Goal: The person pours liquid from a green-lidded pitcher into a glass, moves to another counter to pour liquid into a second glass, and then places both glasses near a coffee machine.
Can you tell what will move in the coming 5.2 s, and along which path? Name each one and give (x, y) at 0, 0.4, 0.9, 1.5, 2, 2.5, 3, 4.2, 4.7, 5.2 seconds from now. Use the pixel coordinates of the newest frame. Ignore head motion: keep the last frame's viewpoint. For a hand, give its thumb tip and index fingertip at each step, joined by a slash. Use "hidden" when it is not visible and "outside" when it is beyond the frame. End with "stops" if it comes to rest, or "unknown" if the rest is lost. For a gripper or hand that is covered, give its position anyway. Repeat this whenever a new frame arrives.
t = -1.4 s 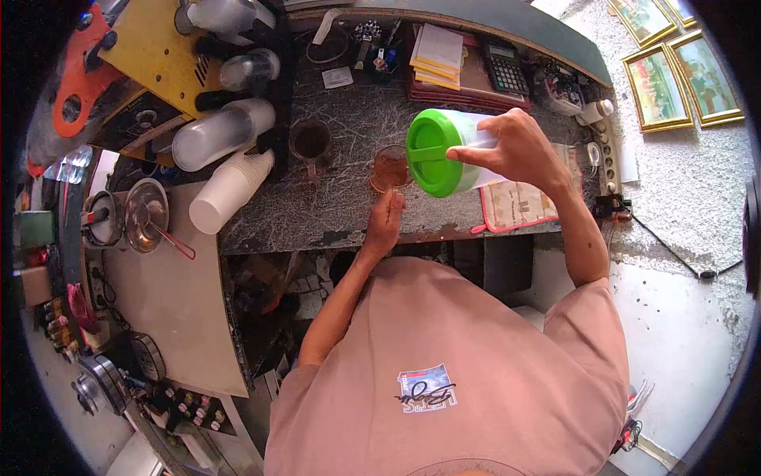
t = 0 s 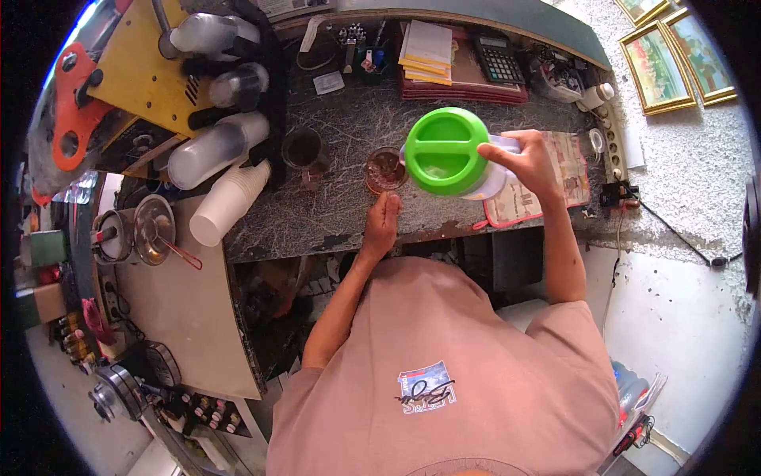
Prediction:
plastic pitcher with green lid: (459, 157) (521, 152) (548, 150) (549, 151) (549, 151) (549, 151) (549, 151) hidden hidden hidden
clear glass mug with handle: (385, 170) (387, 170) (388, 169) (387, 171) (386, 173) (363, 196) (275, 277) (200, 392) stops
left hand: (394, 197)/(396, 208) (394, 196)/(397, 209) (394, 196)/(394, 208) (389, 206)/(390, 201) (376, 197)/(363, 166) (367, 227)/(335, 190) (299, 285)/(252, 271) (202, 390)/(191, 395) (203, 391)/(195, 395) (207, 388)/(198, 394)
right hand: (478, 153)/(487, 159) (576, 159)/(562, 163) (590, 175)/(581, 171) (488, 172)/(507, 164) (376, 193)/(389, 153) (355, 214)/(361, 177) (291, 290)/(265, 252) (214, 389)/(190, 382) stops

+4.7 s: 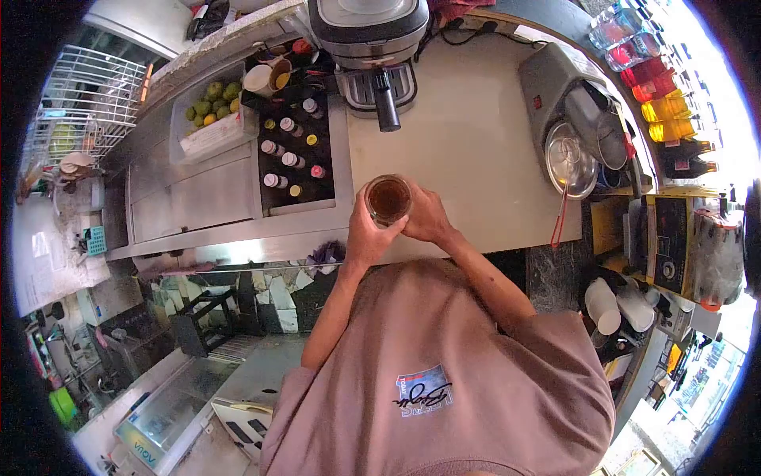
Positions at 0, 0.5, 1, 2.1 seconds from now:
clear glass mug with handle: (388, 200) (387, 202) (389, 202) (375, 151)
left hand: (407, 216)/(379, 181) (406, 219)/(378, 183) (410, 233)/(368, 189) (370, 178)/(367, 136)
right hand: (388, 216)/(393, 176) (389, 218)/(395, 178) (394, 219)/(399, 178) (371, 167)/(385, 141)

